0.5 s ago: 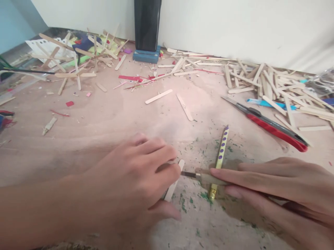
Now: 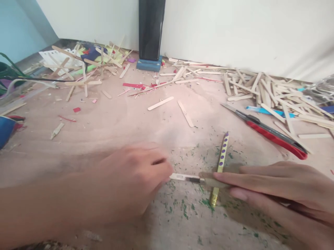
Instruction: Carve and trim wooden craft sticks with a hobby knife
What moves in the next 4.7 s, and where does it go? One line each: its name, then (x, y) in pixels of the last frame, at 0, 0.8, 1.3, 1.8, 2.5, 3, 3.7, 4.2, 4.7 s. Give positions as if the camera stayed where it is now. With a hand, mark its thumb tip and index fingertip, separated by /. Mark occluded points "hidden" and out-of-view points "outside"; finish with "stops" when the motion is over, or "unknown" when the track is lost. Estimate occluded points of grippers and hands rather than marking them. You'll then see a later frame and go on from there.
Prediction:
wooden craft stick with a carved slot: (178, 177) (176, 175) (175, 173) (175, 174) (176, 173) (177, 171) (176, 166) (176, 167) (183, 186)
hobby knife: (214, 183) (210, 177) (205, 178) (205, 178) (203, 183) (201, 185) (197, 183) (203, 170) (222, 183)
left hand: (162, 171)/(161, 186) (156, 164)/(161, 185) (153, 167)/(161, 188) (154, 166)/(160, 188) (159, 165)/(160, 188) (156, 169)/(161, 188) (149, 172)/(153, 191) (151, 167)/(158, 189) (160, 169)/(167, 187)
right hand: (233, 189)/(210, 175) (220, 181)/(195, 166) (218, 179)/(193, 167) (214, 178)/(191, 169) (218, 189)/(195, 173) (221, 194)/(196, 170) (217, 197)/(202, 172) (221, 178)/(199, 159) (229, 178)/(214, 174)

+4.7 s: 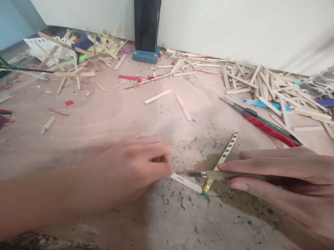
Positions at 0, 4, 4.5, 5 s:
wooden craft stick with a carved slot: (181, 179) (171, 179) stops
hobby knife: (219, 175) (194, 177) (200, 174) (205, 171)
left hand: (158, 163)/(164, 180) (181, 213)/(176, 161) (178, 214)/(179, 158) (169, 211)/(182, 159)
right hand: (226, 170)/(211, 167) (200, 184)/(187, 175) unknown

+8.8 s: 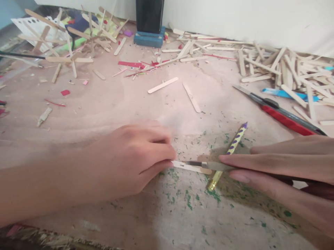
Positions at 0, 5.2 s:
left hand: (171, 154)/(166, 169) (163, 151)/(159, 172)
right hand: (234, 169)/(215, 159) (227, 171)/(204, 166)

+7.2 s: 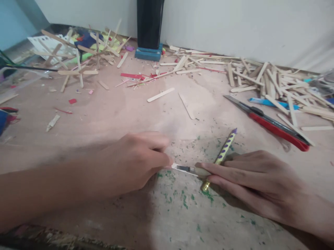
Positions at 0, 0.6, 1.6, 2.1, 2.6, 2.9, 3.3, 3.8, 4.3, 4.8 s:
wooden craft stick with a carved slot: (176, 167) (175, 167) (179, 159) (179, 158) (175, 151) (181, 156) (170, 170) (176, 171) stops
hobby knife: (202, 172) (202, 173) hidden hidden (209, 159) (208, 159) (210, 161) (212, 175) (208, 177) (202, 176)
left hand: (160, 156)/(158, 174) (161, 156)/(159, 175) (162, 151)/(164, 165) (164, 152)/(162, 165) (165, 150)/(157, 161) (170, 173)/(170, 180) (159, 151)/(170, 161) (161, 154)/(158, 174) (163, 158)/(159, 178) (166, 158)/(165, 175)

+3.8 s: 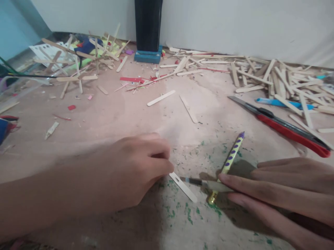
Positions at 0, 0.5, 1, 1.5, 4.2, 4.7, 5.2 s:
wooden craft stick with a carved slot: (178, 181) (180, 180) (178, 179) (181, 180) (182, 181) (177, 142) (173, 153)
hobby knife: (218, 186) (215, 188) (208, 188) hidden hidden hidden hidden
left hand: (162, 162)/(159, 184) (165, 166)/(160, 188) (167, 166)/(167, 185) (165, 165)/(172, 183) (166, 170)/(164, 182) (156, 142)/(158, 153) (156, 159)/(153, 173)
right hand: (223, 196)/(207, 174) (237, 195)/(208, 182) (228, 192)/(199, 174) unknown

